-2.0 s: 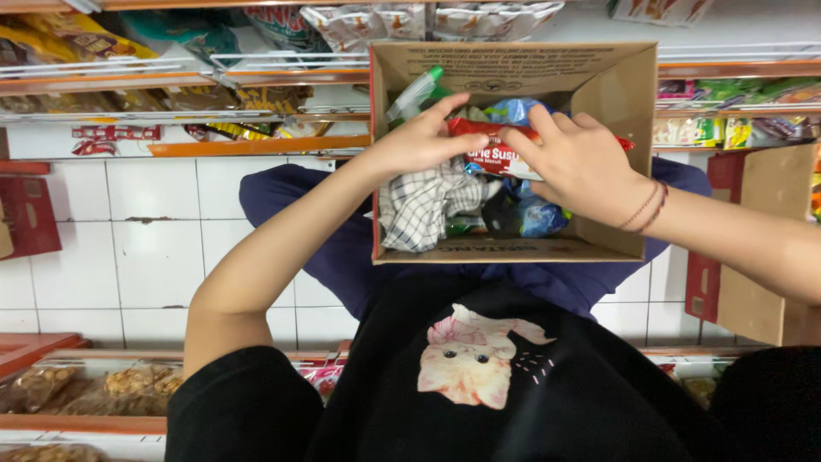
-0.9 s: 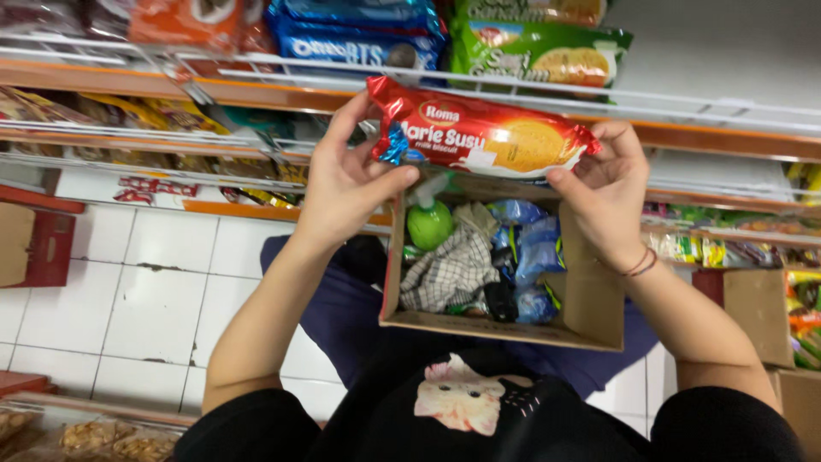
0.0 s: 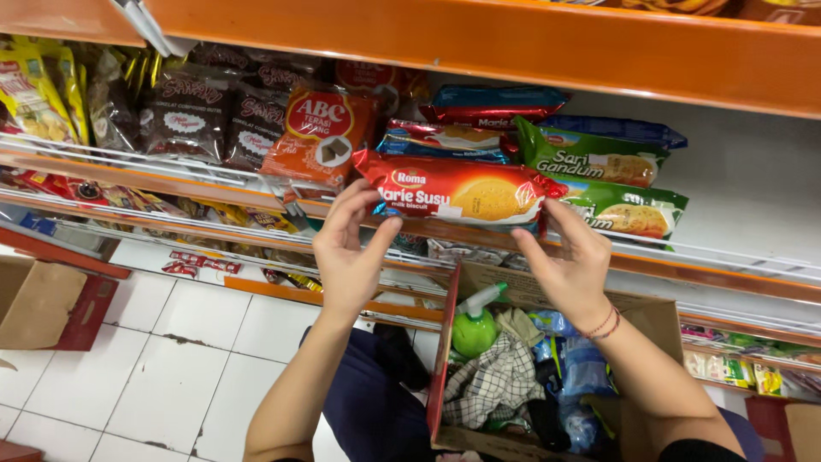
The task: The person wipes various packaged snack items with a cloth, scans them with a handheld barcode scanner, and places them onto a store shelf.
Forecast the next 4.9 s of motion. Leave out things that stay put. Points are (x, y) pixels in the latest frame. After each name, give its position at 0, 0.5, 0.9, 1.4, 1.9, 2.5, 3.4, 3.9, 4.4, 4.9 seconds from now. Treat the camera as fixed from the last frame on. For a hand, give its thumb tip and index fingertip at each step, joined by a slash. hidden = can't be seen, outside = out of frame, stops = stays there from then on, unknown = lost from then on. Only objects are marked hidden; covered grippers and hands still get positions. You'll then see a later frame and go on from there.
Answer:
red Marie Susu biscuit pack: (457, 193) (457, 169) (456, 166) (454, 166) (449, 162) (453, 149) hidden hidden hidden hidden
beige cloth: (517, 325) (517, 325) (517, 325) (517, 325) (517, 325) (517, 325) (513, 323) (512, 322) (488, 355) (482, 357)
left hand: (398, 220)/(380, 191) (399, 200)/(389, 181) (401, 197)/(386, 165) (419, 205)/(380, 167) (432, 205)/(399, 166) (435, 205)/(401, 160) (526, 295)/(532, 272) (498, 376)/(517, 364) (460, 401)/(459, 398) (473, 416)/(481, 405)
right hand: (519, 231)/(545, 198) (515, 207)/(539, 183) (510, 207)/(536, 184) (508, 209)/(525, 185) (502, 203)/(521, 181) (502, 200)/(521, 169) (546, 293)/(554, 286) (563, 359)/(564, 348) (557, 362)/(555, 348) (503, 329)/(497, 314)

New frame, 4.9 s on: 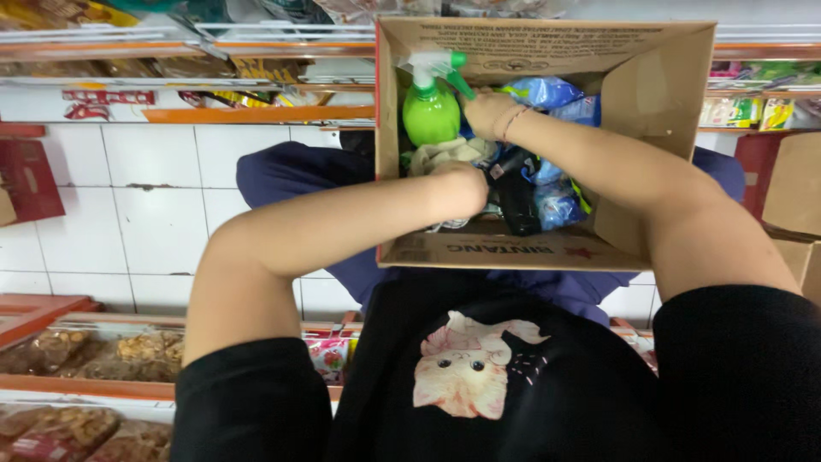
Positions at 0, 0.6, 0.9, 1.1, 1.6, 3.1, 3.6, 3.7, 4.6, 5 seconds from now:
blue Slai O'lai biscuit pack: (480, 130) (476, 138) (459, 99) (467, 97) (458, 111) (672, 123) (792, 69) outside outside outside
beige cloth: (449, 155) (421, 164) (411, 167) (417, 166) hidden (764, 7) outside outside (749, 167) outside
left hand: (449, 218)/(456, 205) (441, 203)/(460, 176) (455, 189)/(459, 181) (446, 183)/(447, 175) (447, 184)/(449, 168) (710, 109)/outside (710, 201)/outside (653, 241)/(801, 181) (682, 222)/(769, 95) (765, 208)/outside
right hand: (472, 114)/(463, 96) (463, 122)/(455, 81) (464, 122)/(456, 81) (478, 127)/(466, 83) (496, 148)/(469, 99) (704, 79)/outside (814, 75)/outside outside outside outside/(724, 25)

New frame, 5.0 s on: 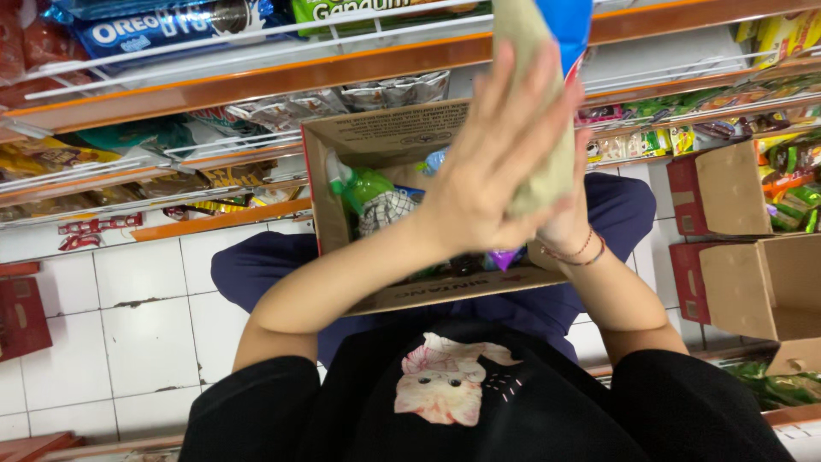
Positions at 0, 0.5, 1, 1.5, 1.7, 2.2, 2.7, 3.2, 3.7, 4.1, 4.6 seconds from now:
blue Slai O'lai biscuit pack: (564, 58) (494, 172) (612, 114) (541, 166) (527, 167) (518, 174) (511, 128) (489, 114) (548, 116) (552, 102) (496, 189)
beige cloth: (536, 115) (472, 81) (569, 206) (514, 179) (493, 169) stops
white checkered cloth: (386, 213) (386, 213) (386, 213) (386, 213) (386, 213) (404, 240) (472, 174) (456, 190) (456, 199) hidden (474, 103)
left hand: (570, 191)/(557, 87) (507, 70)/(485, 29) (526, 252)/(575, 238) (468, 224)/(489, 185) (429, 232)/(431, 214) (397, 232)/(401, 220) (519, 229)/(483, 133) (512, 194)/(524, 166) (517, 247)/(498, 169) (517, 230)/(498, 170) (497, 154)/(479, 96)
right hand: (590, 131)/(530, 85) (511, 156)/(491, 113) (687, 123)/(591, 114) (592, 134)/(529, 144) (564, 137)/(509, 152) (551, 146)/(497, 160) (538, 157)/(497, 133) (487, 198)/(487, 151) (591, 119)/(518, 107) (603, 134)/(573, 76) (547, 184)/(485, 175)

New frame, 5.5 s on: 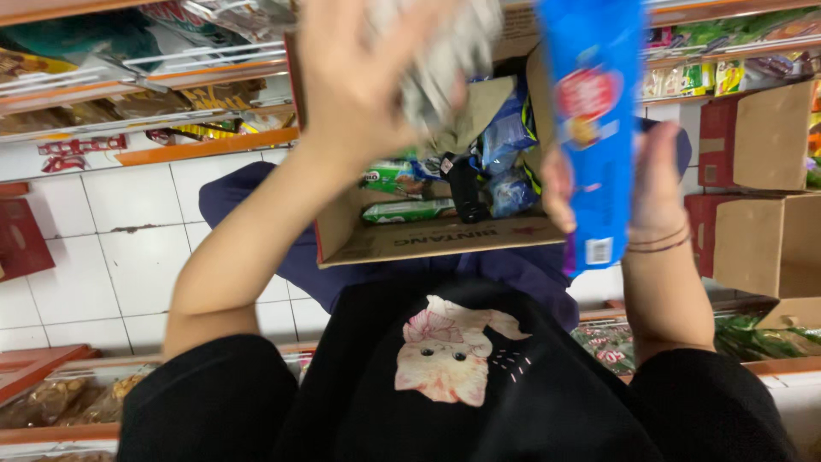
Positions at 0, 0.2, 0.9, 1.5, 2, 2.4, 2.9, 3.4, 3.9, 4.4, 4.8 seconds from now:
blue Slai O'lai biscuit pack: (594, 122) (651, 116) (566, 122) (598, 105) (600, 96) (589, 95) (585, 104) (565, 125) (560, 142) (620, 45) outside
white checkered cloth: (439, 51) (421, 128) (395, 197) stops
black handheld barcode scanner: (464, 186) (464, 186) (460, 199) (517, 174) (590, 217) (577, 235) (471, 133) (448, 129) hidden hidden hidden
left hand: (445, 71)/(435, 19) (454, 185)/(468, 163) (469, 202)/(461, 151) (432, 204)/(491, 152) (494, 288)/(536, 240) (488, 289)/(531, 253) (428, 180)/(440, 128) (430, 146)/(429, 126) (504, 126)/(506, 62) (489, 90)/outside outside
right hand: (690, 125)/(567, 134) (744, 108)/(621, 103) (625, 88)/(547, 110) (657, 66)/(579, 98) (639, 57)/(575, 100) (625, 61)/(555, 85) (622, 69)/(561, 95) (578, 147)/(555, 87) (574, 209)/(598, 106) (726, 92)/outside outside

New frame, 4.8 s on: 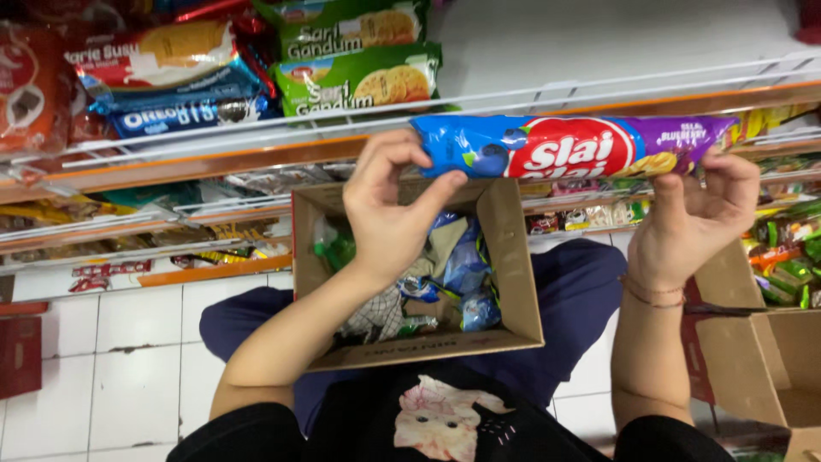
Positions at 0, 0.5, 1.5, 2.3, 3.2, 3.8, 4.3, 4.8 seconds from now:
blue Slai O'lai biscuit pack: (567, 148) (616, 32) (582, 20) (541, 59) stops
black handheld barcode scanner: hidden (363, 215) (363, 215) hidden hidden (398, 250) (374, 260) (376, 280)
left hand: (460, 176)/(429, 161) (493, 149)/(479, 74) (489, 147)/(465, 78) (481, 121)/(448, 99) (414, 217)/(406, 181) (385, 256)/(389, 244) (363, 297)/(359, 289) (360, 311)/(358, 286)
right hand: (664, 176)/(707, 165) (669, 96)/(708, 82) (650, 81)/(666, 66) (658, 72)/(653, 81) (555, 168)/(558, 151) (424, 263)/(429, 258) (425, 282)/(424, 276) (415, 283)/(411, 255)

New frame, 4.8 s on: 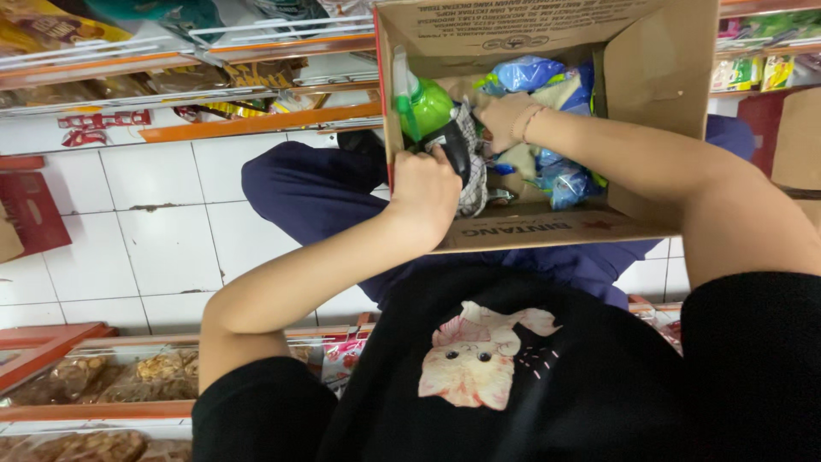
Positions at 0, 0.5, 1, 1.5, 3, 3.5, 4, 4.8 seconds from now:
black handheld barcode scanner: (448, 148) (493, 135) (408, 88) (513, 139) hidden hidden hidden hidden
green Milo snack pack: hidden hidden (525, 102) (626, 86) (627, 122) outside outside outside
left hand: (436, 184)/(432, 154) (464, 192)/(464, 129) (442, 192)/(448, 140) (512, 203)/(510, 146) (509, 131)/(498, 124) (794, 81)/outside outside outside
right hand: (482, 152)/(479, 117) (490, 144)/(478, 113) (571, 100)/(517, 95) (714, 79)/(603, 88) (660, 158)/(662, 112) outside outside outside

